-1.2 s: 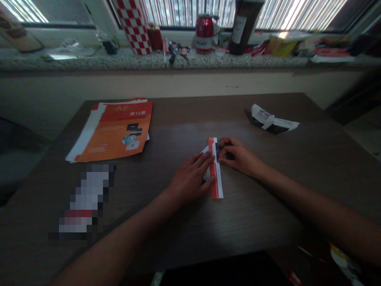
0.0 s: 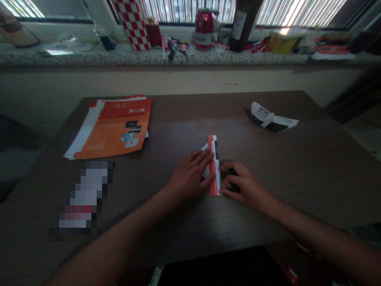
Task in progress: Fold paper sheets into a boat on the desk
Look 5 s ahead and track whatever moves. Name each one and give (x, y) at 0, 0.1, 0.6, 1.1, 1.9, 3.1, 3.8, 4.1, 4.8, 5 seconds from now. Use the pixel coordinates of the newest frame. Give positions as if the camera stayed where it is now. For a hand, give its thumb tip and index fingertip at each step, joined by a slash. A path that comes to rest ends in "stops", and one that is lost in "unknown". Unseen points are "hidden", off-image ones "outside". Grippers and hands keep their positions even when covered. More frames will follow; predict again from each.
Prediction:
folded white and orange paper sheet: (211, 165) (212, 165) (212, 165) (211, 165) (205, 154) stops
left hand: (214, 175)/(215, 156) (214, 175)/(214, 155) (214, 175)/(214, 156) (214, 183)/(214, 156) (201, 172)/(212, 158) (200, 190)/(208, 168) (201, 192)/(208, 167) (201, 191)/(209, 167) (201, 190)/(209, 167) (204, 185)/(209, 167)
right hand: (222, 191)/(223, 190) (221, 193)/(224, 192) (228, 200)/(216, 184) (236, 208)/(219, 196) (219, 169)/(211, 149) (215, 183)/(208, 153) (216, 187)/(209, 155) (214, 188)/(205, 161) (222, 167)/(218, 144) (222, 166)/(218, 144)

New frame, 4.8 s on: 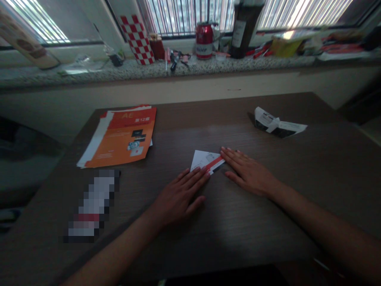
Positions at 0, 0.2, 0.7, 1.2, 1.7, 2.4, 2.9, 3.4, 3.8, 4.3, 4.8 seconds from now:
folded white and orange paper sheet: (207, 163) (207, 163) (208, 161) (209, 160) (212, 157) (219, 158) (210, 159) (209, 161) (205, 163) (207, 167) (210, 164)
left hand: (204, 199)/(212, 175) (207, 194)/(212, 176) (204, 176)/(208, 166) (203, 171)/(207, 165) (200, 167)/(204, 165) (204, 170)/(211, 168) (197, 166)/(205, 160) (194, 167)/(207, 162) (194, 164)/(202, 157) (195, 165)/(199, 161) (195, 166)/(202, 162)
right hand: (226, 174)/(221, 151) (225, 174)/(220, 151) (226, 174)/(217, 155) (225, 176)/(218, 157) (221, 181)/(213, 168) (222, 174)/(211, 167) (222, 172)/(215, 169) (222, 172)/(215, 169) (221, 171)/(216, 168) (226, 168)/(218, 162) (225, 169)/(219, 162)

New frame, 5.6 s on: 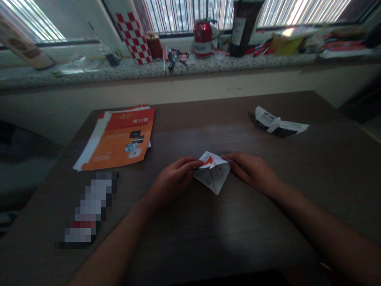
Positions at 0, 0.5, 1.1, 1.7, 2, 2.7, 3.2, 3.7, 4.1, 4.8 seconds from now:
left hand: (193, 172)/(204, 164) (192, 178)/(206, 172) (201, 178)/(206, 170) (205, 174)/(211, 158) (205, 175)/(211, 158) (205, 180)/(212, 171) (206, 185)/(212, 178) (205, 186)/(207, 179) (204, 185)/(206, 179) (202, 183)/(206, 183)
right hand: (231, 165)/(222, 160) (233, 169)/(221, 165) (227, 173)/(220, 168) (223, 174)/(211, 163) (224, 173)/(211, 162) (224, 174)/(211, 162) (224, 175)/(212, 172) (218, 182)/(214, 176) (222, 184)/(211, 184) (223, 188)/(212, 186)

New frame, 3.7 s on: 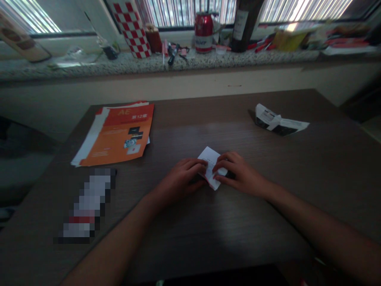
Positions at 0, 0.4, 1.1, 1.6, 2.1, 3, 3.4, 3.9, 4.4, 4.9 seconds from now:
folded white and orange paper sheet: (211, 168) (211, 167) (211, 168) (211, 168) (211, 168) (211, 166) (211, 166) (212, 160) (213, 172) (213, 174)
left hand: (204, 183)/(206, 176) (203, 182)/(205, 175) (201, 180)/(205, 179) (203, 181)/(208, 176) (198, 181)/(208, 174) (195, 174)/(203, 170) (195, 173)/(203, 169) (193, 167)/(197, 161) (197, 168)/(199, 164) (198, 169)/(205, 161)
right hand: (217, 179)/(213, 173) (221, 181)/(210, 181) (222, 185)/(211, 183) (225, 177)/(215, 171) (225, 185)/(216, 180) (224, 178)/(216, 170) (225, 177)/(216, 168) (231, 167)/(225, 161) (224, 163)/(220, 157) (222, 166)/(216, 160)

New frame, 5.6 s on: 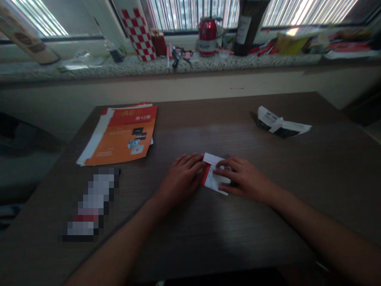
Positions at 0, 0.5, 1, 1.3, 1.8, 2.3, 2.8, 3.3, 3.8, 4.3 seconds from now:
folded white and orange paper sheet: (215, 173) (213, 171) (213, 173) (212, 167) (212, 163) stops
right hand: (221, 186)/(213, 174) (228, 179)/(212, 175) (226, 175)/(214, 170) (221, 188)/(210, 179) (223, 181)/(213, 174) (228, 177)/(214, 171) (217, 184)/(206, 171) (215, 186)/(204, 171) stops

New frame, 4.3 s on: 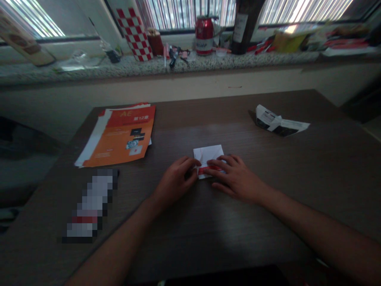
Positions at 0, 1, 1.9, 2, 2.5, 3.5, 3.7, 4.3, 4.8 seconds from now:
folded white and orange paper sheet: (209, 161) (210, 161) (211, 160) (209, 160) (211, 164) (210, 168) (214, 167) stops
left hand: (197, 170)/(202, 168) (198, 179)/(205, 173) (200, 178)/(207, 171) (200, 176)/(207, 171) (197, 171)/(200, 165) (197, 166)/(201, 157) (205, 178)/(213, 165) (211, 187)/(218, 170) (210, 189)/(216, 173)
right hand: (213, 185)/(203, 171) (221, 180)/(210, 170) (225, 172)/(216, 167) (226, 171)/(216, 166) (228, 169)/(223, 166) (222, 169)/(215, 158) (223, 167)/(215, 158) (217, 171)/(209, 152) (216, 172)/(209, 153)

